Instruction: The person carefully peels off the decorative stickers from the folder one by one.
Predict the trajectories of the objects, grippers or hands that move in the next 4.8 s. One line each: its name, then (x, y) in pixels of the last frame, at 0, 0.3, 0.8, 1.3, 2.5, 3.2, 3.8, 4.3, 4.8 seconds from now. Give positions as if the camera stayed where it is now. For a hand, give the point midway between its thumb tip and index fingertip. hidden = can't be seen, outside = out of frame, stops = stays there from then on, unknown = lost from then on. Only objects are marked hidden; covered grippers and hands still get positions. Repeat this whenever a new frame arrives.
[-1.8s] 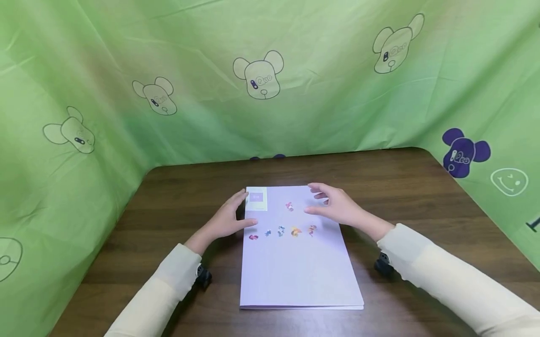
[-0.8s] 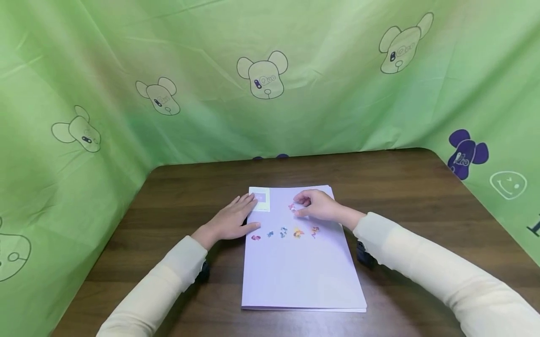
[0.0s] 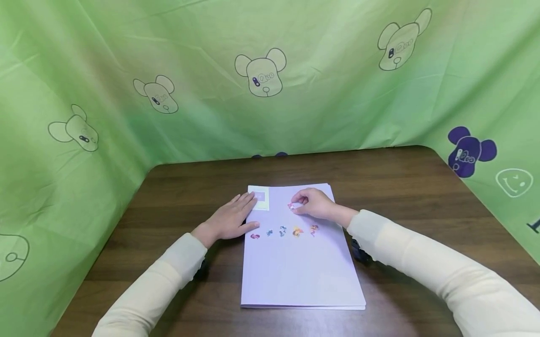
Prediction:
right hand: (308, 206) (307, 207) (307, 207) (307, 206) (309, 199) (307, 203) (306, 206) (309, 203) (316, 199)

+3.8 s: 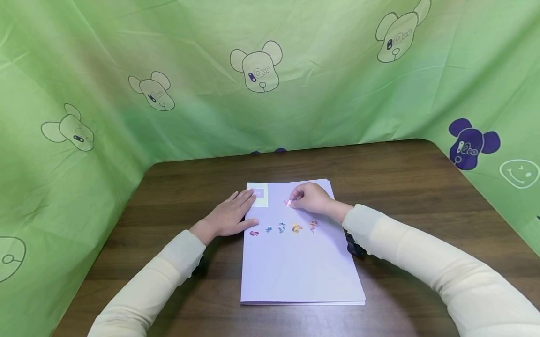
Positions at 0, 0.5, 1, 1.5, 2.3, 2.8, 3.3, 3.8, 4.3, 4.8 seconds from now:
small pink character sticker: (288, 203) (290, 198) (299, 197) (307, 190) (342, 175) (346, 175) (343, 182) stops
right hand: (305, 203) (308, 200) (315, 195) (324, 189) (359, 173) (362, 171) (358, 177) (357, 180) (357, 180) (358, 175)

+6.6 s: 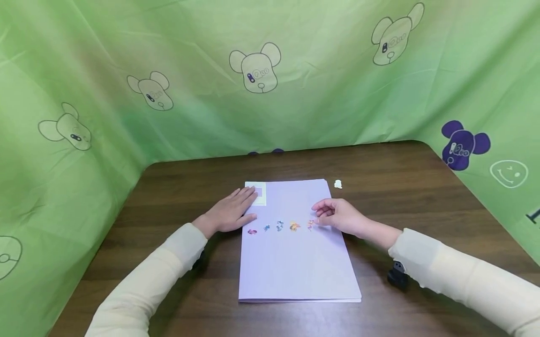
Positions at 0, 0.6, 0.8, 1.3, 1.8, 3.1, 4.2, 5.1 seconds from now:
slender pink pony sticker: (311, 225) (311, 225) (311, 225) (312, 226) (312, 226) (310, 225) (310, 223) (316, 214)

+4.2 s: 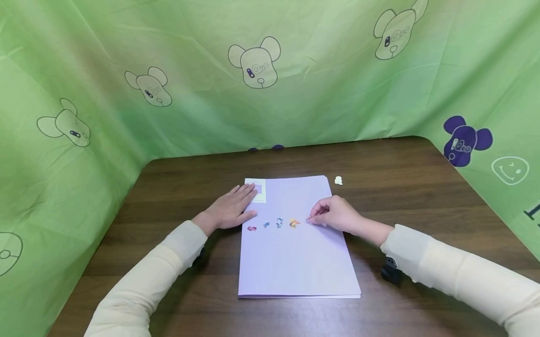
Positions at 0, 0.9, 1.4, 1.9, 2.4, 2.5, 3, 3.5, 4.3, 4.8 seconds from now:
slender pink pony sticker: (310, 220) (316, 211) (321, 209) (328, 203) (330, 199) (332, 197) (345, 184) (353, 176) (350, 180) (350, 180)
right hand: (325, 220) (330, 212) (337, 211) (344, 205) (348, 199) (351, 198) (362, 189) (368, 180) stops

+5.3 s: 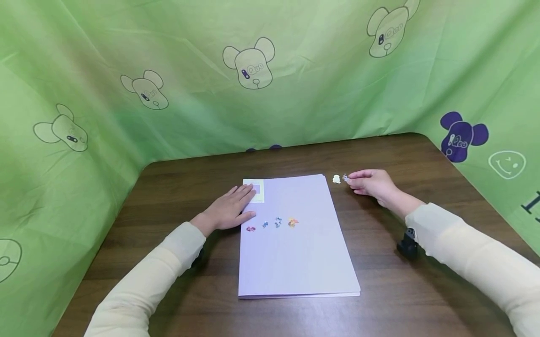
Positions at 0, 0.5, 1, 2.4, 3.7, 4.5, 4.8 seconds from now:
right hand: (361, 180) (343, 191) (324, 206) (308, 221) (308, 225) (310, 220) (312, 217)

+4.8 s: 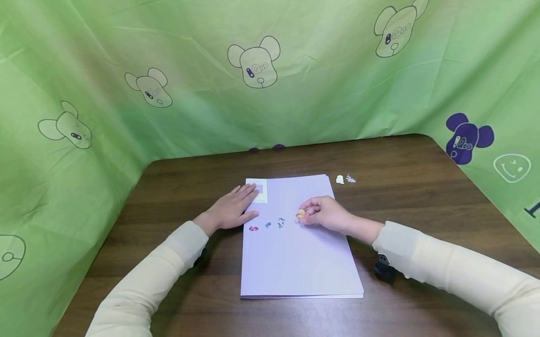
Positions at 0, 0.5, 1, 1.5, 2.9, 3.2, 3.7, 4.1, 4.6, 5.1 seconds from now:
orange pony sticker: (300, 214) (307, 211) (316, 206) (322, 200) (360, 176) (364, 174) (364, 176) stops
right hand: (315, 217) (324, 214) (331, 209) (338, 202) (376, 176) (380, 174) stops

